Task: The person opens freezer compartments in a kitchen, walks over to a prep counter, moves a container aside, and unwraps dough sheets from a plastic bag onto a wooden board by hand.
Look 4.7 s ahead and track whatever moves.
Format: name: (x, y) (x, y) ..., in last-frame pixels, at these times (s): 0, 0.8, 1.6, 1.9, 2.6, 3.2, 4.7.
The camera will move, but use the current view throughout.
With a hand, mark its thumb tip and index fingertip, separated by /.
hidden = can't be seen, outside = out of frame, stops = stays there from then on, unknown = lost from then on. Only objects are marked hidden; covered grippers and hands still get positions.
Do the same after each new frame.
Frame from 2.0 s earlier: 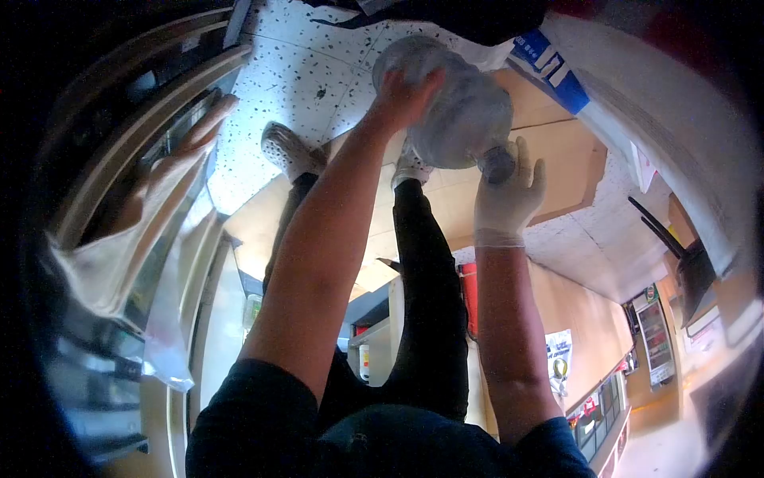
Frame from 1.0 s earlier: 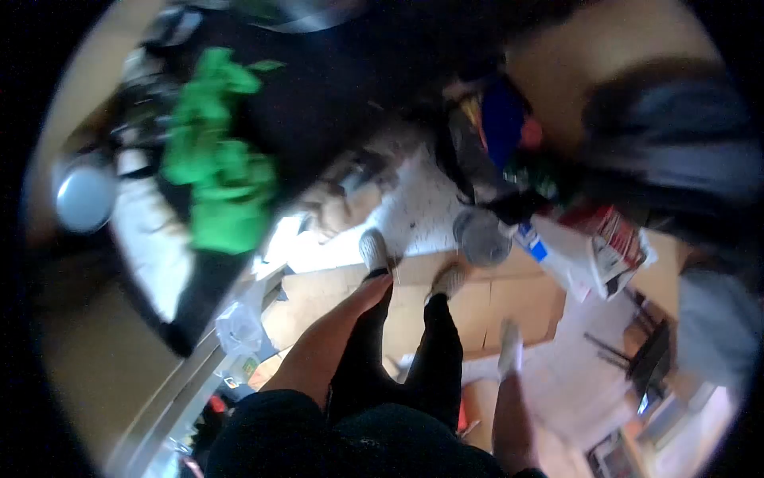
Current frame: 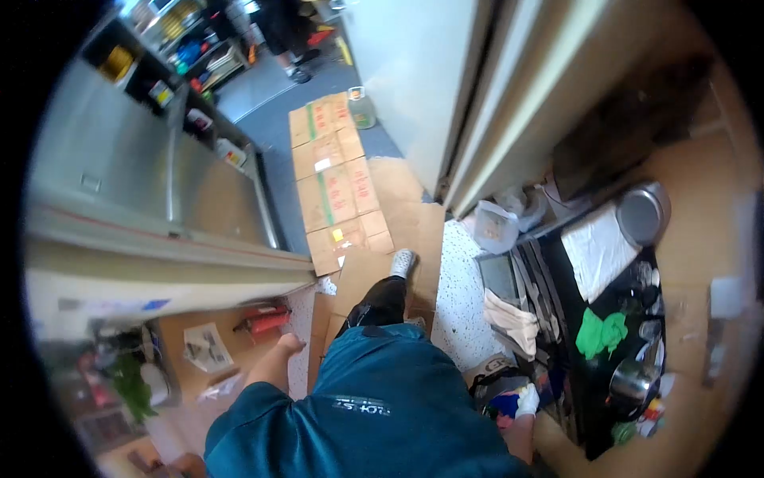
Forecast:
left hand: (306, 345)/(298, 345) (265, 235)/(262, 241) (247, 210)/(247, 220) (243, 145)/(244, 152) (223, 76)/(222, 80) (210, 76)/(209, 80) (166, 114)/(169, 116)
right hand: (533, 383)/(529, 384) (434, 252)/(432, 256) (366, 96)/(369, 103) (334, 59)/(338, 64) (307, 66)/(311, 70) (273, 37)/(275, 39) (164, 82)/(166, 83)

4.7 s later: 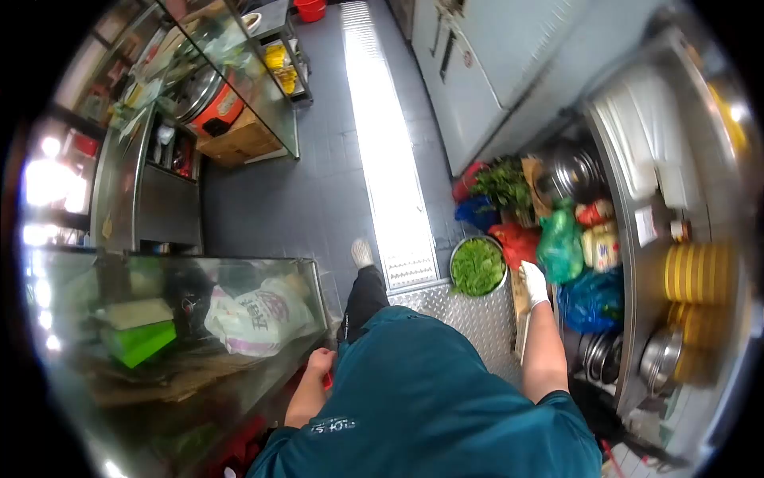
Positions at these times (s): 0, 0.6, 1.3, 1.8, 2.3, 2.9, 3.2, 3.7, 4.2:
left hand: (332, 351)/(331, 354) (284, 137)/(282, 141) (298, 86)/(296, 93) outside outside outside outside outside outside
right hand: (522, 267)/(520, 265) (456, 237)/(451, 245) (424, 17)/(426, 23) (404, 38)/(403, 42) outside outside (391, 0)/(393, 5) outside outside

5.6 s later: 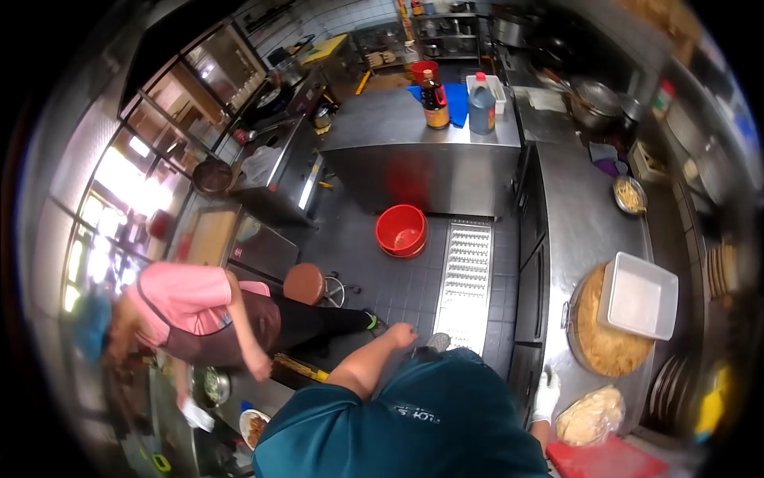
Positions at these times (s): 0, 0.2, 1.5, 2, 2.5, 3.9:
left hand: (417, 336)/(411, 333) (393, 356)/(387, 357) (378, 302)/(374, 303) (392, 265)/(388, 266) (470, 209)/(468, 208) (423, 208)/(425, 207)
right hand: (544, 375)/(551, 368) (539, 358)/(547, 351) (519, 335)/(535, 340) (521, 321)/(539, 330) (509, 339)/(522, 346) (410, 250)/(407, 251)

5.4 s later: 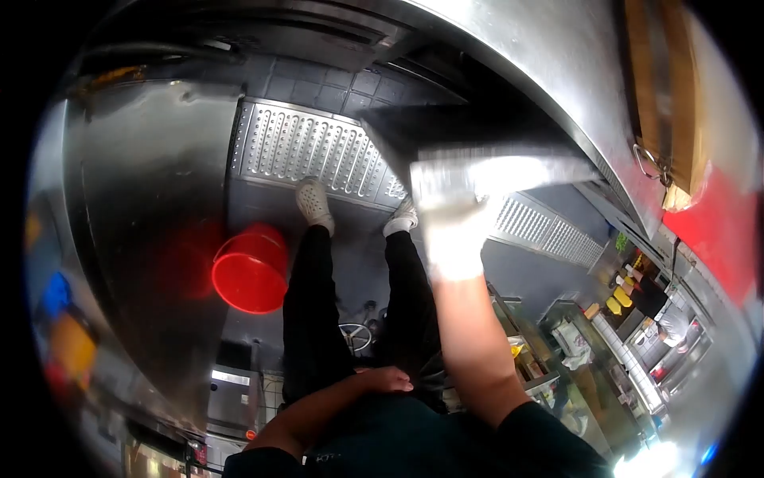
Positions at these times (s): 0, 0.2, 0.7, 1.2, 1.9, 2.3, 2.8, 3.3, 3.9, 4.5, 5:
stainless steel freezer door: (477, 149) (491, 193) (521, 195) (544, 189) stops
clear tub of raw meat with chopsticks: hidden hidden hidden hidden hidden (510, 38) (430, 110) (383, 134) (378, 141) stops
white tub of cooked rice: hidden hidden hidden hidden (471, 18) (471, 18) (471, 18) (471, 18) (471, 18) (481, 1) (480, 5)
left hand: (411, 389)/(400, 393) (408, 386)/(396, 391) (352, 122)/(329, 98) (375, 50)/(318, 26) (553, 74)/(558, 61) (535, 64)/(546, 55) (404, 165)/(413, 161) (365, 162)/(371, 159) (360, 159)/(377, 148) (436, 24)/(459, 46) (413, 9)/(412, 16)
right hand: (503, 172)/(471, 148) (527, 252)/(501, 234) (581, 262)/(588, 251) (521, 90)/(536, 80) (535, 129)/(543, 112) (534, 119)/(522, 92) (519, 133)/(496, 106) (446, 136)/(463, 119) (491, 40)/(510, 24) (474, 29)/(485, 10) (496, 34)/(512, 23)

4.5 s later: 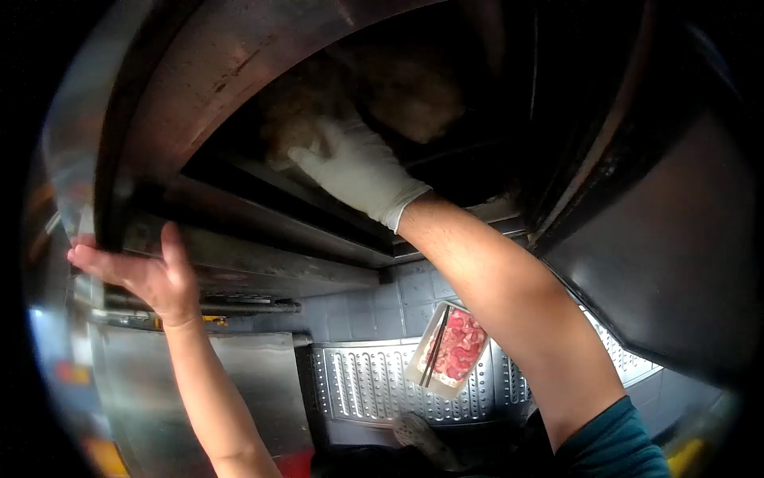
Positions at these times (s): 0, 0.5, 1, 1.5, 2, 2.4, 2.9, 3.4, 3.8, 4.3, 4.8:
white tub of cooked rice: (304, 125) (327, 127) (338, 131) (338, 147) (345, 160) (354, 156) (336, 146) (294, 123) (294, 137) (289, 143) (289, 143)
plastic bag of pale food: (412, 93) (412, 93) (412, 93) (412, 93) (412, 93) (412, 93) (412, 93) (412, 93) (412, 93) (436, 66) (447, 72)
left hand: (163, 218)/(78, 247) (158, 220)/(81, 250) (158, 220)/(76, 246) (156, 220)/(78, 240) (149, 217)/(86, 215) (145, 222)/(81, 241) (149, 223)/(87, 232) (157, 223)/(146, 216) (161, 216)/(150, 202) (167, 220)/(156, 201) (168, 220)/(158, 195)
right hand: (292, 161)/(314, 128) (349, 133)/(361, 103) (370, 145)/(383, 112) (386, 186)/(410, 152) (396, 206)/(416, 158) (404, 206)/(418, 161) (383, 153)/(396, 124) (319, 137)/(327, 110) (305, 153)/(303, 129) (371, 95)/(386, 33) (379, 77)/(403, 39)

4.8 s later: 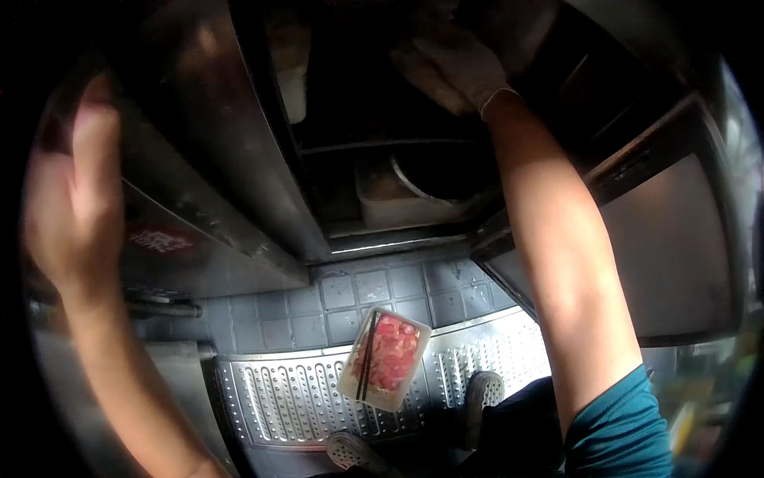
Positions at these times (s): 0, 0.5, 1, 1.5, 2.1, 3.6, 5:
plastic bag of pale food: (436, 69) (441, 75) (426, 56) (311, 6) hidden hidden hidden
left hand: (86, 127)/(93, 75) (109, 91)/(89, 90) (89, 113)/(78, 103) (84, 149)/(82, 133) (91, 161)/(88, 134) unknown
right hand: (411, 45)/(434, 22) (456, 42)/(466, 41) outside/(461, 4) outside (253, 28)/(257, 44) (419, 42)/(431, 39) (493, 134)/(518, 124)

